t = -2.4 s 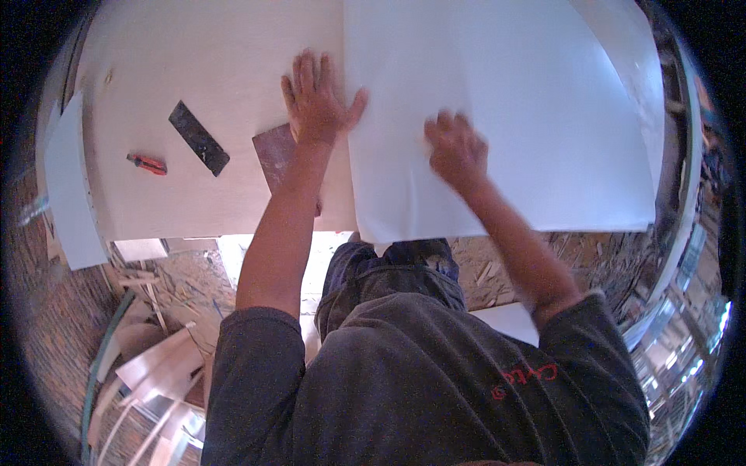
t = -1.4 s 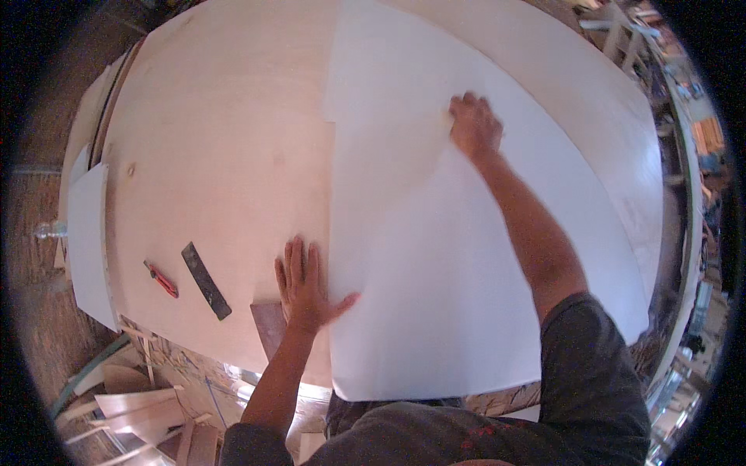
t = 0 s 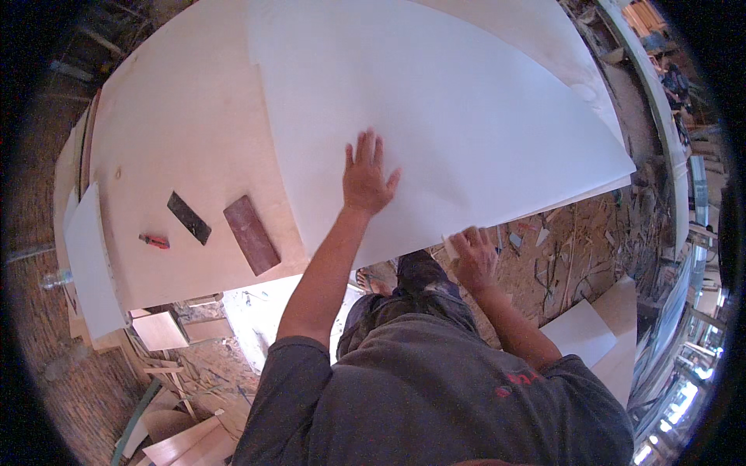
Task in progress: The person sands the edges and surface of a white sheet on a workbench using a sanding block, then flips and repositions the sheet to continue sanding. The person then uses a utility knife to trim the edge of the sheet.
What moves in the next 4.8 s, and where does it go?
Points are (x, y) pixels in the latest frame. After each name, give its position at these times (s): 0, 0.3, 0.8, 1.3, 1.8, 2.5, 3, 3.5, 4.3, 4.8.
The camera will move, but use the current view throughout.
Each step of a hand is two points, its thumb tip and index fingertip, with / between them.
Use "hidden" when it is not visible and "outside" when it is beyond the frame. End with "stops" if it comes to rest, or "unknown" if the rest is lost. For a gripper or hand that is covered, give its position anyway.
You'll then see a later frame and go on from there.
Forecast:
large white laminated panel: (420, 122) (420, 122) (420, 122) (420, 122) (420, 122) (435, 122) (415, 121) (399, 110) (390, 98) (380, 94)
small pale wooden block: (453, 247) (428, 169) (388, 7) (416, 35) (486, 265) (532, 209) (480, 169) (433, 192) (289, 200) (365, 223)
left hand: (394, 169)/(371, 137) (403, 184)/(381, 151) (406, 198)/(383, 168) (398, 195)/(377, 160) (398, 195)/(377, 169) (380, 237)/(374, 243) (393, 234)/(380, 243) (393, 233)/(389, 234) (398, 233)/(390, 233) (401, 235)/(393, 232)
right hand: (448, 254)/(449, 237) (437, 167)/(430, 156) (387, 6)/outside (419, 33)/(413, 30) (489, 265)/(486, 256) (537, 208)/(527, 194) (490, 170)/(482, 163) (434, 189)/(424, 188) (293, 194)/(284, 197) (367, 214)/(358, 216)

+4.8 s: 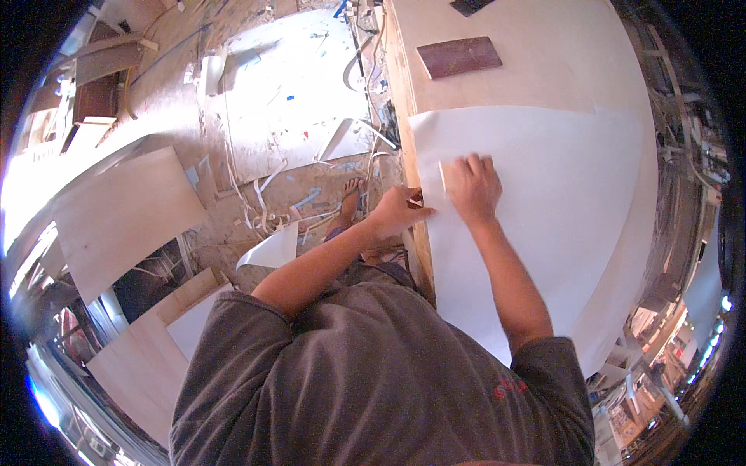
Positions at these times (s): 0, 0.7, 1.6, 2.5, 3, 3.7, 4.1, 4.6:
large white laminated panel: (548, 210) (542, 229) (541, 225) (534, 225) (511, 234) (505, 244) (511, 261) (521, 265)
small pale wooden block: (448, 176) (452, 283) (455, 251) (489, 139) (415, 308) (406, 346) (431, 369) (461, 371)
left hand: (432, 212)/(429, 203) (415, 186)/(423, 197) (405, 174)/(426, 188) (422, 134)/(414, 142) (411, 118)/(408, 122) (390, 138)/(382, 139) (382, 215)/(373, 216) (386, 289)/(378, 284)
right hand: (456, 179)/(458, 170) (453, 280)/(452, 271) (457, 247)/(458, 240) (490, 142)/(495, 137) (416, 317)/(419, 310) (442, 349)/(425, 337) (460, 371)/(449, 360) (473, 374)/(473, 362)

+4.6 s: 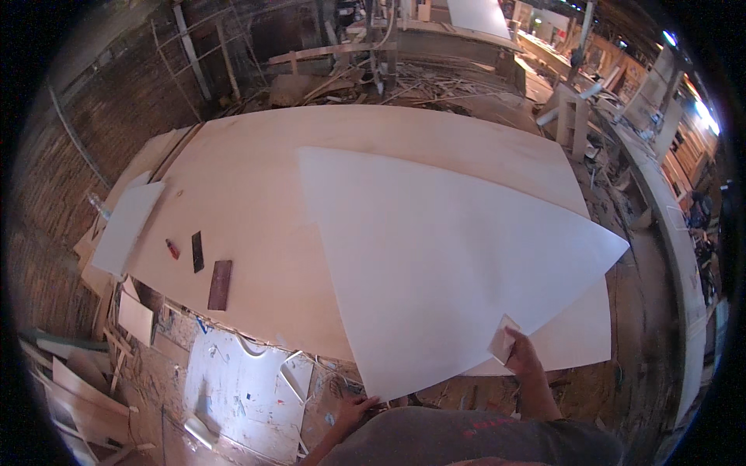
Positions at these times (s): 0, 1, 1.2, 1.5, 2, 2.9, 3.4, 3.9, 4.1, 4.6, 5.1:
small pale wooden block: (504, 339) (413, 348) (405, 337) (363, 242) (329, 165) (399, 273) (373, 322) (327, 196) (319, 164) (324, 145) (394, 319)
left hand: (377, 399)/(376, 404) (280, 294)/(273, 284) (279, 268)/(272, 254) (285, 252)/(279, 235) (285, 255)/(278, 234) (289, 246)/(282, 228) (285, 245)/(277, 226) (285, 251)/(277, 229) (286, 252)/(278, 229) (288, 251)/(280, 229) (288, 242)/(281, 222)
right hand: (510, 325)/(498, 325) (418, 349)/(412, 338) (411, 333)/(407, 324) (363, 238)/(363, 233) (330, 162)/(328, 156) (404, 274)/(399, 262) (377, 320)/(375, 312) (327, 195)/(327, 191) (321, 163)/(319, 160) (328, 143)/(324, 140) (400, 318)/(395, 305)

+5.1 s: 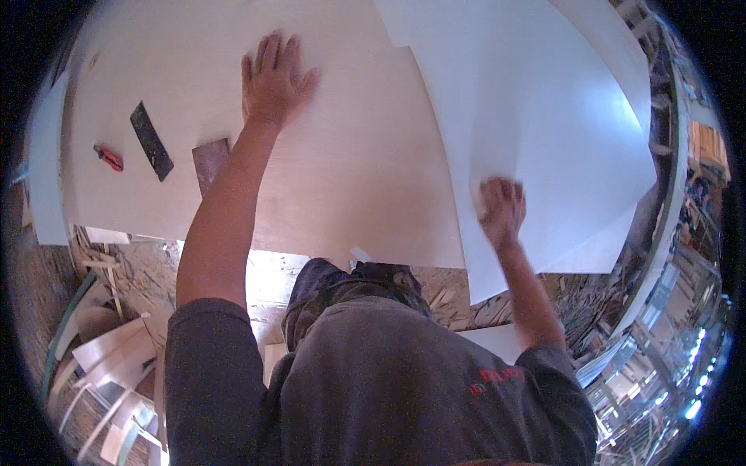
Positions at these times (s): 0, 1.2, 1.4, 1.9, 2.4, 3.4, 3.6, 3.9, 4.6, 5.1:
small pale wooden block: (481, 198) outside outside (493, 174) (460, 103) (485, 37) (488, 60) outside (466, 254) (409, 306)
left hand: (316, 70)/(297, 36) (322, 94)/(299, 55) (321, 92)/(298, 51) (317, 81)/(295, 44) (314, 85)/(294, 48) (313, 93)/(293, 52) (311, 96)/(291, 54) (309, 93)/(291, 51) (323, 86)/(301, 46) (315, 130)/(291, 86)
right hand: (487, 196)/(486, 181) outside outside (500, 173)/(500, 158) (469, 92)/(468, 80) (489, 23)/(481, 7) (495, 44)/(488, 26) outside (465, 273)/(466, 262) (402, 321)/(411, 318)

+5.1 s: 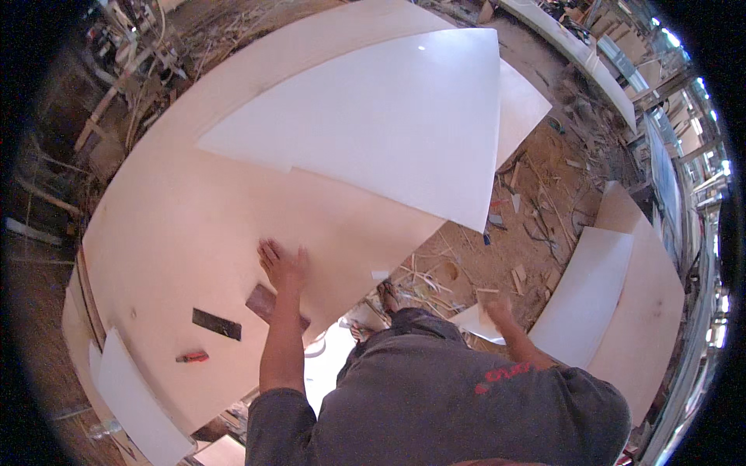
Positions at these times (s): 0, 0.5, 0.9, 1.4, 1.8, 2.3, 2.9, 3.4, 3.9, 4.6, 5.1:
large white laminated panel: (390, 122) (390, 122) (390, 122) (390, 122) (390, 122) (390, 122) (390, 122) (390, 122) (386, 123) (388, 181) (374, 230)
small pale wooden block: (487, 297) (441, 208) (288, 228) (195, 256) stops
maroon sanding block: (270, 306) (270, 306) (270, 306) (270, 306) (274, 305) (163, 326) stops
flat black metal blade: (217, 324) (217, 324) (217, 324) (217, 324) (217, 324) (221, 314) (254, 318) (455, 301) (484, 226) (440, 305) (445, 348)
left hand: (301, 249)/(268, 240) (335, 291)/(320, 284) (324, 357)/(326, 362) (286, 374)/(284, 375) (240, 403)/(237, 404) (261, 420)/(259, 423) (262, 404)/(260, 404) (261, 368)/(259, 369) (294, 356)/(291, 355) (310, 315)/(307, 311) (347, 242)/(335, 215)
right hand: (486, 305)/(490, 298) (444, 208)/(439, 201) (288, 243)/(284, 237) (234, 261)/(233, 232) (300, 319)/(302, 277) (223, 319)/(208, 290) (264, 326)/(262, 310) (459, 280)/(458, 284) (475, 211)/(480, 216) (433, 289)/(440, 286) (437, 350)/(451, 338)

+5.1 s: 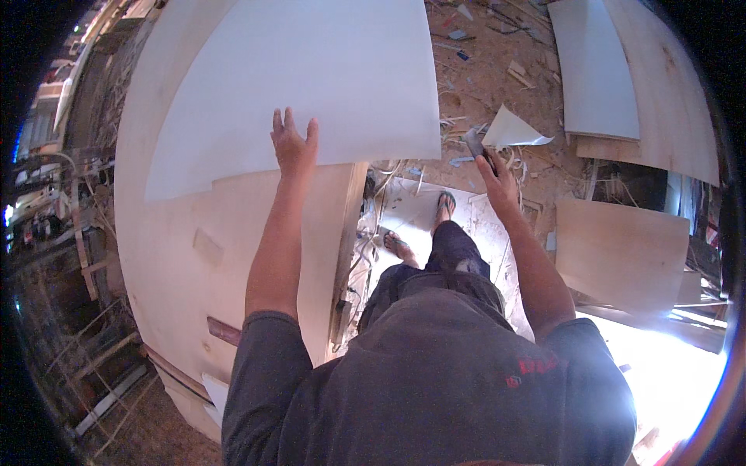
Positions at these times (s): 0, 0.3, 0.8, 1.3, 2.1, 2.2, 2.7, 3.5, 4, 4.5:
large white laminated panel: (309, 76) (309, 76) (309, 76) (309, 76) (309, 76) (309, 76) (326, 80) (328, 83) (322, 86) (317, 78)
flat black metal blade: (483, 153) (440, 121) (450, 206) (474, 196) (440, 204) (435, 202) (416, 174) (412, 172) (408, 171) (400, 179)
left hand: (311, 120)/(285, 109) (323, 117)/(292, 105) (320, 116)/(289, 105) (360, 132)/(324, 104) (408, 178)/(403, 181) (409, 179)/(406, 184) (412, 156)/(416, 155) (414, 155)/(413, 156) (411, 156)/(412, 155) (389, 146)/(396, 148)
right hand: (476, 158)/(484, 142) (438, 131)/(443, 108) (451, 211)/(451, 188) (459, 188)/(462, 186) (451, 191)/(433, 190) (446, 195)/(430, 193) (426, 177)/(419, 172) (422, 172)/(414, 169) (423, 165)/(409, 165) (406, 164)/(420, 168)

